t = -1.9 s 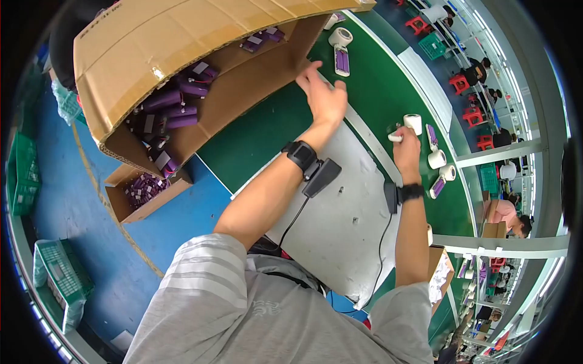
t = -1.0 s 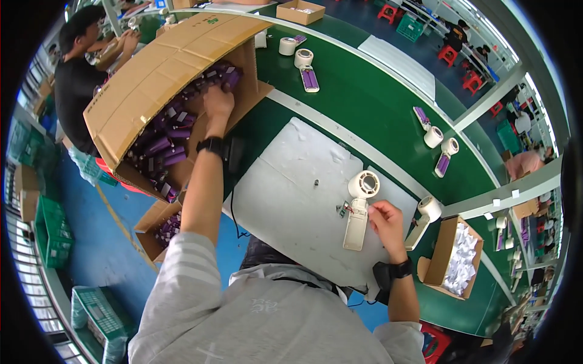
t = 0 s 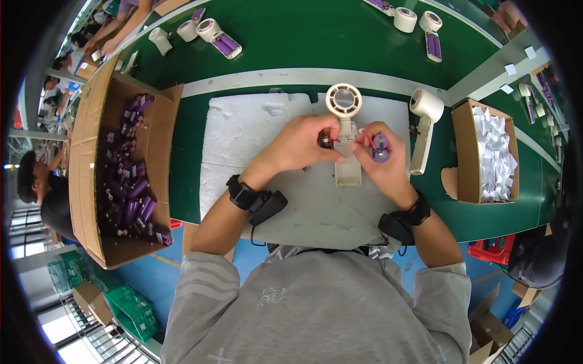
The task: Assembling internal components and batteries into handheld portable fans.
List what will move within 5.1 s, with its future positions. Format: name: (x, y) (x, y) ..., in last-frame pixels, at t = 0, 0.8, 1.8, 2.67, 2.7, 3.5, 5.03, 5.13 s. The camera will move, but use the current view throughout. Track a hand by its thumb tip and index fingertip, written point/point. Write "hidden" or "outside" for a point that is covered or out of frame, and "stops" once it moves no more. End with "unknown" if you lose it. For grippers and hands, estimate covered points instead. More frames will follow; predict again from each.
purple battery pack: (380, 148) (359, 160) (365, 166) (369, 161) (369, 161) (365, 159) (359, 163) (358, 163)
left hand: (334, 159)/(332, 138) (333, 151)/(335, 138) (331, 151)/(336, 145) (334, 141)/(334, 137) (334, 141)/(334, 137) (332, 149)/(335, 143) (325, 152)/(336, 134) (325, 154)/(336, 135)
right hand: (351, 146)/(365, 142) (341, 153)/(348, 146) (341, 163)/(349, 145) (344, 155)/(346, 146) (345, 152)/(347, 145) (342, 152)/(340, 146) (337, 155)/(339, 149) (337, 155)/(339, 149)

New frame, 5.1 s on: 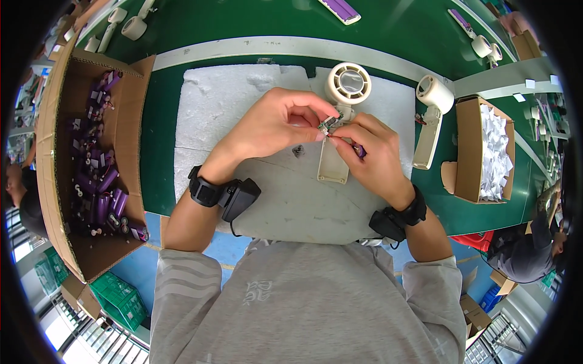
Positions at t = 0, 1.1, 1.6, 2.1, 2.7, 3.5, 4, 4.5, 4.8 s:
purple battery pack: (359, 151) (366, 139) (368, 137) (367, 138) (375, 145) stops
right hand: (334, 140)/(338, 133) (339, 131)/(352, 115) (339, 130)/(350, 109) (341, 131)/(349, 111) (354, 138)/(353, 124) (350, 131)/(354, 118) stops

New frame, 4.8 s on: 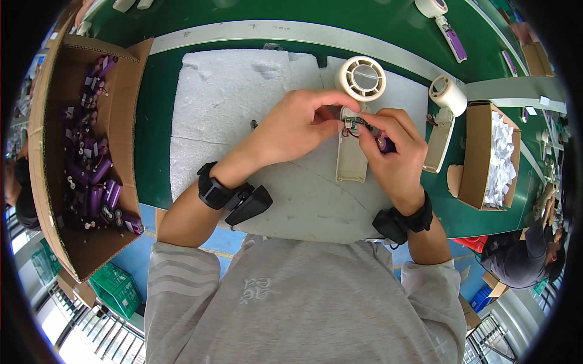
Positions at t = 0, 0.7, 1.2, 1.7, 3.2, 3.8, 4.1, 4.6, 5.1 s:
purple battery pack: (386, 144) (387, 142) (388, 149) (378, 141) (372, 138) (376, 141) (373, 142) (380, 141) (380, 141)
left hand: (338, 126)/(356, 111) (336, 121)/(356, 110) (335, 125)/(362, 117) (340, 126)/(355, 110) (350, 122)/(361, 109) (343, 119)/(361, 108) (337, 121)/(356, 108) (340, 124)/(358, 112) (347, 118)/(364, 107)
right hand: (362, 128)/(365, 114) (362, 127)/(367, 112) (365, 156)/(367, 120) (393, 150)/(393, 129) (386, 144)/(390, 139) (385, 146)/(392, 145) (384, 142)/(387, 141) (529, 162)/(532, 161) (439, 3)/outside

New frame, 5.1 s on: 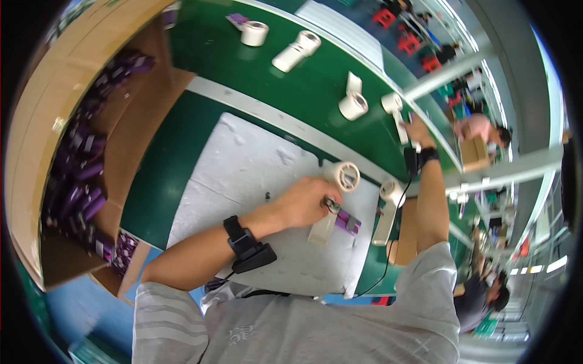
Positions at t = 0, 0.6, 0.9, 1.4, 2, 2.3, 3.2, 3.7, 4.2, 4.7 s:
white handheld fan housing: (332, 202) (345, 199) (350, 200) (335, 224) (335, 216) (325, 193) (306, 205) stops
purple battery pack: (347, 222) (347, 222) (347, 222) (347, 222) (347, 222) (344, 220) (337, 245) (319, 240) (317, 237) (311, 234)
white handheld fan housing: (396, 115) (371, 79) (367, 88) (220, 91) (187, 108) stops
white handheld fan housing: (353, 99) (353, 99) (362, 117) (238, 139) (192, 153) stops
right hand: (400, 124)/(413, 112) (369, 93)/(377, 100) (365, 102)/(374, 104) (241, 112)/(245, 83) (321, 187)/(310, 152) (341, 223)/(348, 200) (342, 275)/(326, 220) (319, 257)/(328, 219) (318, 255)/(328, 222) (317, 251)/(324, 224)

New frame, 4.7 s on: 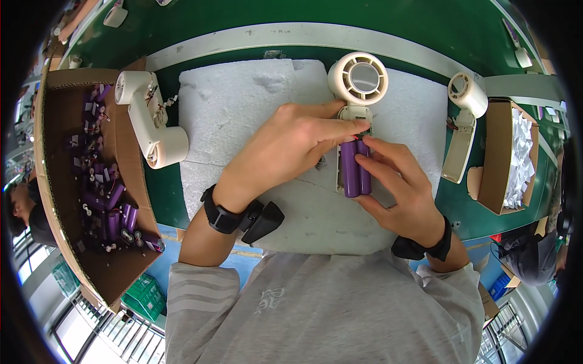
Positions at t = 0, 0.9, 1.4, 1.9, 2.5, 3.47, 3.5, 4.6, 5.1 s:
white handheld fan housing: (356, 120) (360, 114) (365, 96) (355, 20) outside stops
purple battery pack: (355, 167) (358, 156) (362, 134) (367, 53) outside stops
white handheld fan housing: (462, 125) (462, 125) (462, 125) (462, 125) (464, 120) (374, 114) (374, 115) (377, 135) (376, 118)
purple battery pack: hidden hidden hidden hidden hidden hidden hidden (409, 139) (395, 145)
left hand: (345, 140)/(365, 122) (347, 157)/(365, 121) (349, 152)/(371, 117) (343, 92)/(343, 48) (334, 67)/(332, 40) (121, 172)/(114, 162) (120, 172)/(113, 161) (367, 153)/(369, 128) (357, 144)/(355, 120)
right hand: (361, 194)/(357, 160) (353, 187)/(364, 130) (358, 182)/(359, 139) (364, 80)/(350, 37) (462, 118)/(477, 85) (381, 121)/(385, 81) (380, 121)/(385, 81) (432, 105)/(404, 115) (375, 135)/(376, 120)

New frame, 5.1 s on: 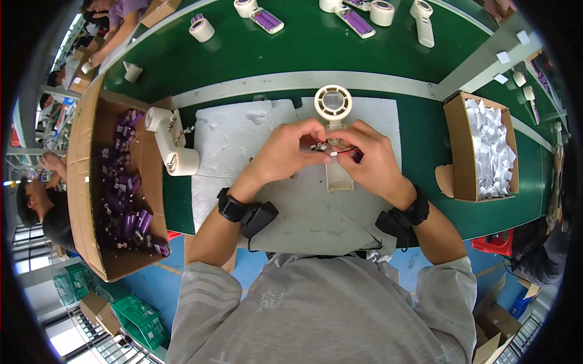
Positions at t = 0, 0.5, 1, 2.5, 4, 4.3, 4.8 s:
left hand: (327, 159)/(323, 140) (328, 157)/(324, 144) (325, 160)/(328, 148) (320, 160)/(329, 152) (327, 165)/(332, 140) (325, 166)/(328, 143) (328, 162)/(326, 145)
right hand: (339, 149)/(336, 136) (342, 155)/(335, 142) (341, 162)/(341, 155) (344, 162)/(343, 156) (341, 159)/(339, 149) (344, 154)/(342, 145) (343, 151)/(340, 140)

